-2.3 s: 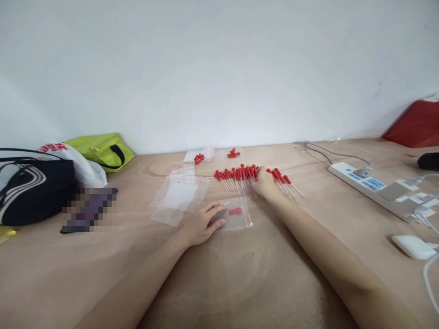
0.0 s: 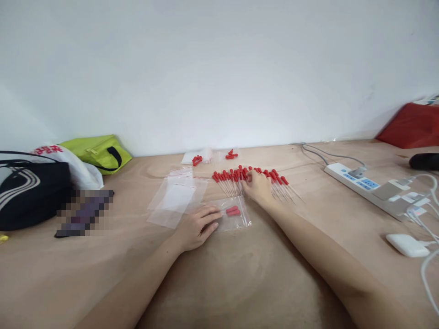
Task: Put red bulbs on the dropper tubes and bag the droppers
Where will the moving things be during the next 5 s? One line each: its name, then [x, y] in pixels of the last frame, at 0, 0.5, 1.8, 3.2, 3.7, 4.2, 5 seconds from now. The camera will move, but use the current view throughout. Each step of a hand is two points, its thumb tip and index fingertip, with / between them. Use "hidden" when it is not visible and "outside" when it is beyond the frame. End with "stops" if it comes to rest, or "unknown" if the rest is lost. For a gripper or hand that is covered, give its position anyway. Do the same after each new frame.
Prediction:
dropper with red bulb: hidden hidden [244, 203] [232, 209] stops
dropper with red bulb: hidden hidden hidden hidden hidden [257, 172] [265, 198]
right hand: [244, 180]/[247, 177] [242, 181]/[242, 177] [250, 204]/[248, 201] [244, 206]/[242, 209] [243, 175]/[244, 172] [253, 179]/[256, 163] [266, 195]/[268, 190]

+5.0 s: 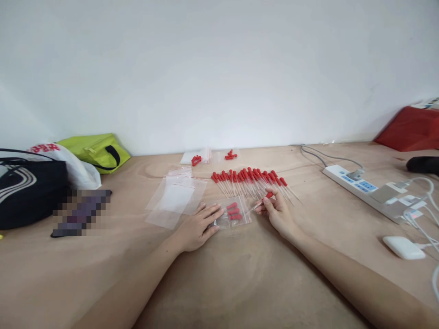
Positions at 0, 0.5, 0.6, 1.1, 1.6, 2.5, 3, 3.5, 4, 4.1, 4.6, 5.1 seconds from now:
dropper with red bulb: [264, 199] [261, 202] [256, 204] [232, 208] hidden hidden hidden hidden hidden hidden hidden hidden
dropper with red bulb: hidden hidden hidden hidden hidden [258, 172] [265, 190] [248, 198] [234, 207] hidden hidden hidden
right hand: [265, 197]/[267, 191] [260, 200]/[262, 196] [255, 202]/[257, 200] [242, 212]/[243, 214] [241, 214]/[244, 217] [257, 172]/[254, 174] [263, 188]/[269, 184] [252, 197]/[256, 195] [242, 206]/[243, 206] [239, 207]/[239, 207] [235, 207]/[237, 203] [241, 209]/[250, 208]

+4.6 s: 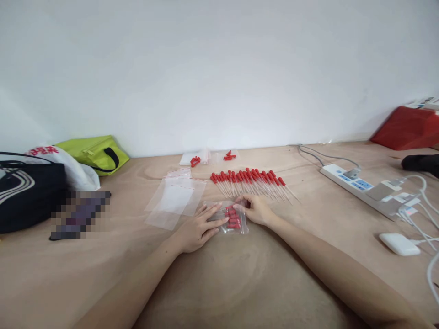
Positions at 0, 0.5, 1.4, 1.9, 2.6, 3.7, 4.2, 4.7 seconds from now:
clear zip bag: [228, 218] [229, 220] [204, 195] stops
clear zip bag: [165, 208] [165, 208] [167, 204] [217, 214] [224, 218] [232, 216] stops
dropper with red bulb: hidden hidden hidden hidden hidden [255, 173] [264, 195] [238, 214]
left hand: [217, 229]/[230, 220] [212, 217]/[218, 207] [169, 208]/[171, 211] [217, 227]/[226, 218] [225, 231]/[234, 214] [219, 229]/[224, 217] [220, 229]/[224, 215] [219, 229]/[223, 213]
right hand: [234, 207]/[236, 204] [240, 209]/[249, 208] [209, 191]/[211, 191] [241, 209]/[236, 207] [246, 243]/[234, 227] [250, 165]/[251, 167] [270, 185]/[271, 189] [247, 212]/[248, 210]

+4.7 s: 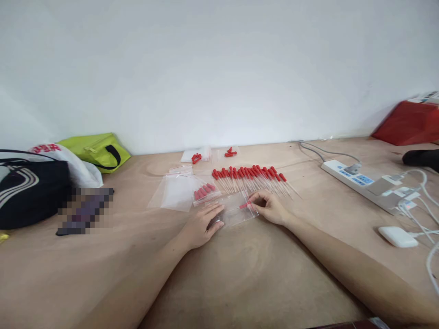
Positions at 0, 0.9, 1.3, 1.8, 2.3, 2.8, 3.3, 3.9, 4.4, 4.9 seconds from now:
dropper with red bulb: [240, 208] [236, 216] [236, 216] [236, 216] [236, 216] [236, 216] [236, 216] hidden hidden hidden
dropper with red bulb: hidden hidden [265, 189] [248, 200] [236, 211] [236, 211] [236, 211] hidden hidden hidden
dropper with red bulb: hidden hidden hidden hidden hidden hidden [261, 188] [236, 208] stops
left hand: [222, 223]/[225, 208] [219, 223]/[215, 222] [220, 222]/[216, 223] [220, 222]/[222, 206] [221, 221]/[221, 216] [220, 222]/[218, 220] [220, 222]/[222, 209] unknown
right hand: [248, 207]/[250, 205] [251, 179]/[252, 172] [262, 186]/[268, 170] [251, 198]/[252, 195] [248, 189]/[248, 192] [247, 178]/[246, 172] [258, 188]/[263, 180] [244, 206]/[243, 207] [247, 180]/[246, 176] [257, 182]/[263, 165]

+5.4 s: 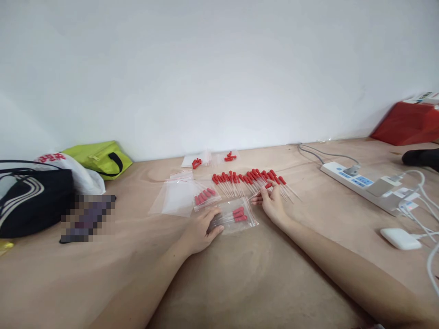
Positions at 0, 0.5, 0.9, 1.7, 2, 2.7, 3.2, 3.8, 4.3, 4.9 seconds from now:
dropper with red bulb: [263, 190] [242, 202] [234, 208] hidden hidden hidden hidden hidden hidden hidden
dropper with red bulb: hidden hidden hidden hidden [265, 187] [261, 198] [239, 210] [234, 212] hidden hidden
left hand: [220, 227]/[223, 212] [221, 226]/[222, 210] [221, 227]/[225, 213] [221, 228]/[228, 219] [222, 227]/[229, 217] [221, 227]/[229, 217] [221, 227]/[225, 211] [221, 227]/[226, 211] [221, 227]/[228, 216] [221, 230]/[230, 220]
right hand: [259, 187]/[265, 181] [242, 203]/[246, 201] [247, 201]/[242, 203] [243, 185]/[244, 177] [260, 191]/[269, 173] [257, 198]/[264, 191] [244, 209]/[248, 208] [242, 212]/[237, 214] [242, 214]/[246, 206] [239, 214]/[244, 211]

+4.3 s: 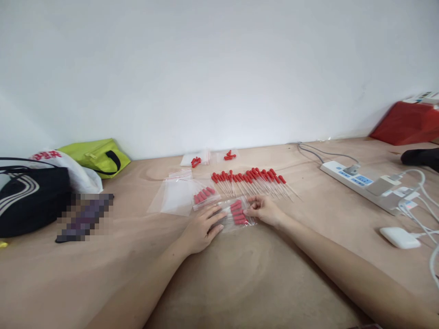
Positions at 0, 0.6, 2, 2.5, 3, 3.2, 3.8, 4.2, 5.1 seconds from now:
clear zip bag: [233, 213] [236, 219] [203, 187] stops
clear zip bag: [173, 196] [173, 196] [188, 188] [230, 219] stops
left hand: [221, 226]/[228, 215] [221, 229]/[230, 219] [177, 191]/[178, 191] [217, 210]/[215, 204] [233, 236]/[238, 219] [234, 236]/[237, 219] [233, 232]/[236, 206] [234, 232]/[236, 213] [232, 234]/[236, 216]
right hand: [242, 213]/[246, 205] [239, 213]/[244, 210] [235, 204]/[236, 202] [244, 209]/[248, 202] [244, 213]/[247, 207] [244, 213]/[246, 210] [236, 221]/[240, 205] [238, 219]/[242, 218] [246, 213]/[252, 216]

